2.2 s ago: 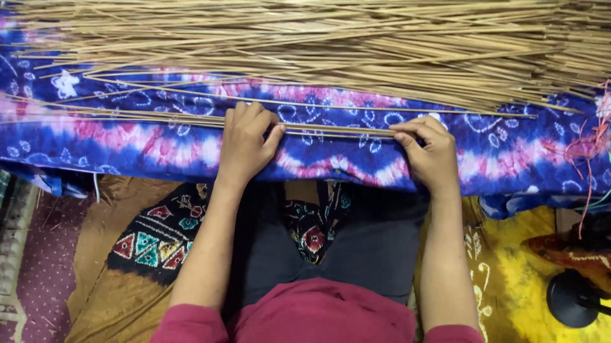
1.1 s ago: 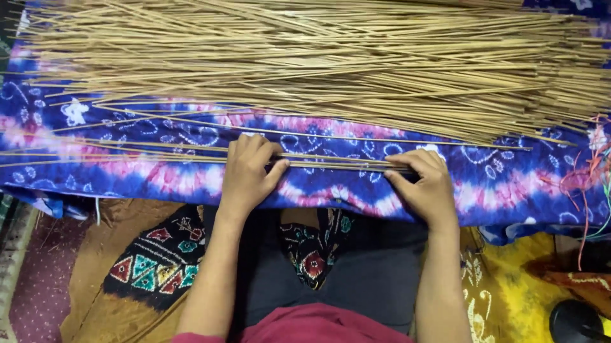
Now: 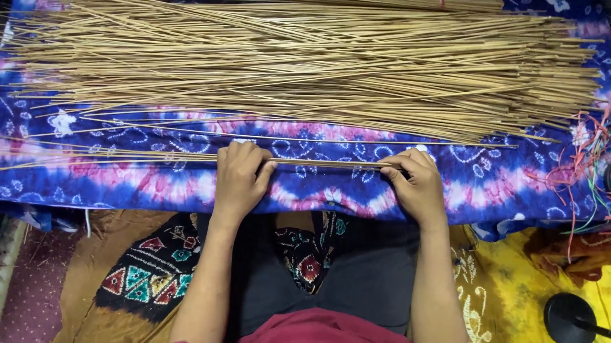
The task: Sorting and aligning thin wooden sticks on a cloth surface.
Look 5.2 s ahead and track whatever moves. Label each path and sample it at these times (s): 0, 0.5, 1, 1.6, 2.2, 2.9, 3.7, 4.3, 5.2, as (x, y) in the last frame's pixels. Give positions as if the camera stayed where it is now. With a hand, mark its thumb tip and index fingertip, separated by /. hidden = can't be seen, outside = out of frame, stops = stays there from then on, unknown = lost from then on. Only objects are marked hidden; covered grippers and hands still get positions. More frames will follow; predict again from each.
single thin wooden stick: (305, 140) (305, 140) (305, 140) (305, 140) (305, 140) (309, 142) (298, 155) (280, 159) (347, 172)
left hand: (278, 164)/(271, 162) (275, 160)/(271, 161) (275, 159)/(273, 160) (274, 157)/(272, 155) (281, 164)/(272, 159) (265, 151)/(262, 136) (269, 151)/(260, 151) (264, 155)/(255, 156) (238, 168)/(230, 176)
right hand: (379, 167)/(378, 163) (385, 165)/(382, 160) (389, 165)/(386, 162) (389, 165)/(385, 162) (376, 170)/(375, 164) (394, 156)/(386, 149) (389, 157)/(389, 157) (382, 162)/(383, 163) (390, 172)/(394, 175)

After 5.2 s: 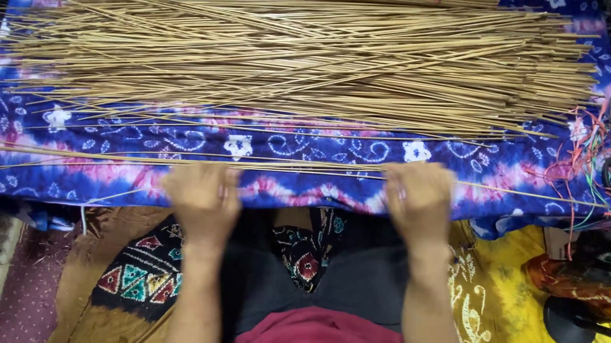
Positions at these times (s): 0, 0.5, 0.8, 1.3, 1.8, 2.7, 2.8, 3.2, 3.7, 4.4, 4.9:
single thin wooden stick: (344, 169) (280, 179) (275, 168) (317, 183) (310, 184) (310, 191) (303, 176) (297, 183) (272, 160) hidden hidden
left hand: (233, 165)/(225, 173) (261, 175)/(258, 184) (254, 166)/(239, 169) (288, 179)/(278, 190) (292, 183)/(288, 184) (297, 191)/(294, 191) (253, 179)/(249, 179) (291, 182)/(286, 181) (258, 161)/(253, 160) (256, 169)/(241, 160) (260, 169)/(242, 161)
right hand: (387, 169)/(391, 172) (358, 173)/(359, 175) (381, 169)/(378, 170) (339, 182)/(344, 186) (337, 187)/(340, 184) (338, 189)/(334, 187) (383, 176)/(378, 177) (352, 176)/(348, 173) (387, 164)/(379, 162) (378, 179)/(381, 169) (391, 178)/(389, 173)

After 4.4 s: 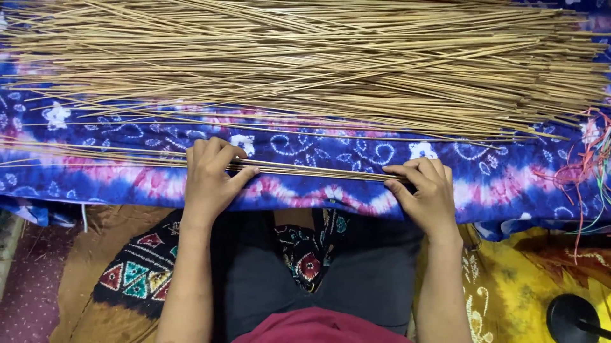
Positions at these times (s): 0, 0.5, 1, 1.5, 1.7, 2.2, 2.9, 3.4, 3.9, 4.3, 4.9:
small bundle of thin wooden sticks: (288, 169) (286, 167) (301, 166) (302, 168) (299, 166) (299, 161) (298, 164) (295, 163) (298, 162) (302, 162) (293, 163)
left hand: (260, 170)/(244, 160) (263, 170)/(245, 162) (280, 165)/(259, 160) (301, 166)/(281, 167) (296, 165)/(280, 166) (291, 163)/(278, 159) (291, 163)/(279, 163) (289, 161)/(283, 163) (287, 161)/(282, 160) (287, 159)/(281, 160) (282, 161)/(278, 160)
right hand: (383, 181)/(386, 170) (397, 180)/(395, 176) (472, 158)/(450, 150) (427, 159)/(400, 159) (404, 157)/(410, 161) (371, 169)/(375, 164) (373, 170)/(375, 167) (376, 166)/(378, 166) (378, 165)/(381, 163) (376, 171)/(377, 162) (370, 169)/(375, 167)

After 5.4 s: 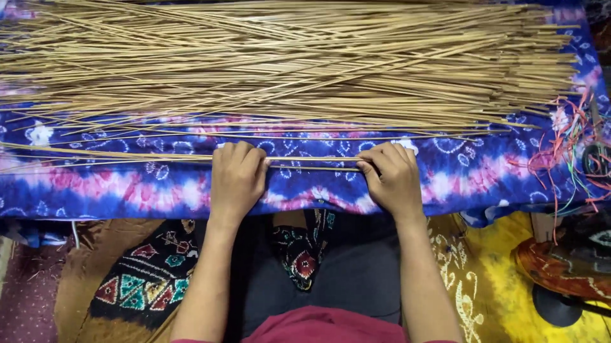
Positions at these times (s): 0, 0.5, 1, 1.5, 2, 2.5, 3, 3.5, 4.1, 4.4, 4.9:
small bundle of thin wooden sticks: (280, 161) (279, 161) (275, 164) (278, 167) (277, 166) (276, 171) (277, 170) (282, 175) (282, 170) stops
left hand: (268, 158)/(264, 157) (268, 155)/(262, 155) (268, 158)/(265, 158) (269, 159)/(266, 160) (266, 159)/(264, 161) (265, 157)/(262, 160) (267, 158)/(265, 158) (292, 184)/(274, 170) (284, 170)/(266, 166) (278, 167)/(261, 165) (259, 169)/(235, 162)
right hand: (355, 161)/(358, 158) (358, 158)/(359, 158) (357, 158)/(359, 159) (360, 158)/(360, 158) (360, 160)/(357, 158) (359, 161)/(356, 160) (359, 160)/(357, 158) (348, 183)/(352, 167) (358, 177)/(360, 163) (362, 176)/(362, 167) (375, 175)/(378, 167)

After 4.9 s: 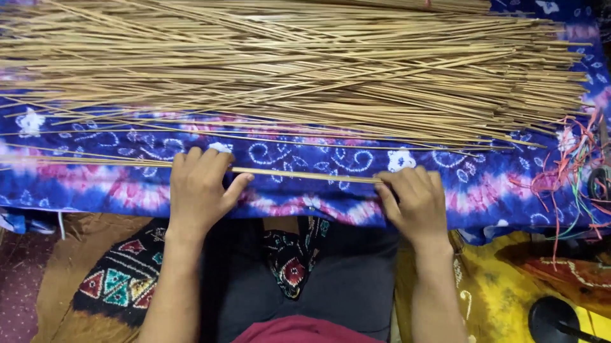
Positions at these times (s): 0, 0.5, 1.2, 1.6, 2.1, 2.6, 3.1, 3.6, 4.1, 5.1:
small bundle of thin wooden sticks: (277, 172) (291, 180) (292, 178) (278, 169) (276, 169) (275, 168) (274, 167) (275, 169) (274, 169) (272, 176)
left hand: (256, 173)/(231, 164) (289, 181)/(263, 183) (290, 172)/(279, 175) (263, 168)/(260, 165) (267, 168)/(264, 166) (264, 163)/(260, 165) stops
right hand: (374, 184)/(378, 176) (454, 149)/(396, 140) (356, 187)/(352, 175) (369, 176)/(366, 172) (378, 171)/(372, 168) (382, 169)/(375, 165) (375, 173)/(373, 170) (383, 176)/(374, 171) (384, 172)/(381, 163) (384, 170)/(379, 164)

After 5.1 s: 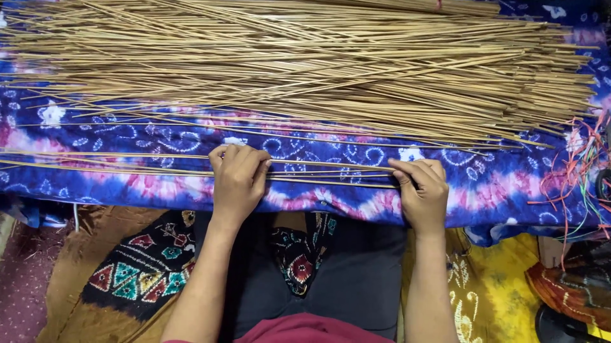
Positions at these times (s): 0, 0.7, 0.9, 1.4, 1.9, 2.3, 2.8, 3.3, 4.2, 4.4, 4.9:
few thin wooden sticks: hidden hidden hidden hidden hidden hidden (302, 136) (304, 144) (315, 135) (304, 129) (306, 133)
left hand: (271, 158)/(271, 160) (272, 159)/(270, 160) (272, 160)/(272, 159) (291, 178)/(282, 163) (288, 171)/(271, 169) (287, 172)/(270, 169) (284, 166)/(270, 159) (279, 143)/(278, 135) (299, 135)/(292, 138) (287, 125)/(272, 127) (297, 130)/(281, 133)
right hand: (393, 168)/(388, 163) (393, 168)/(389, 167) (393, 168)/(389, 167) (373, 187)/(378, 172) (413, 171)/(404, 151) (410, 176)/(397, 163) (407, 175)/(397, 165) (379, 156)/(375, 151) (375, 136)/(374, 143) (371, 131)/(375, 135) (360, 133)/(360, 135)

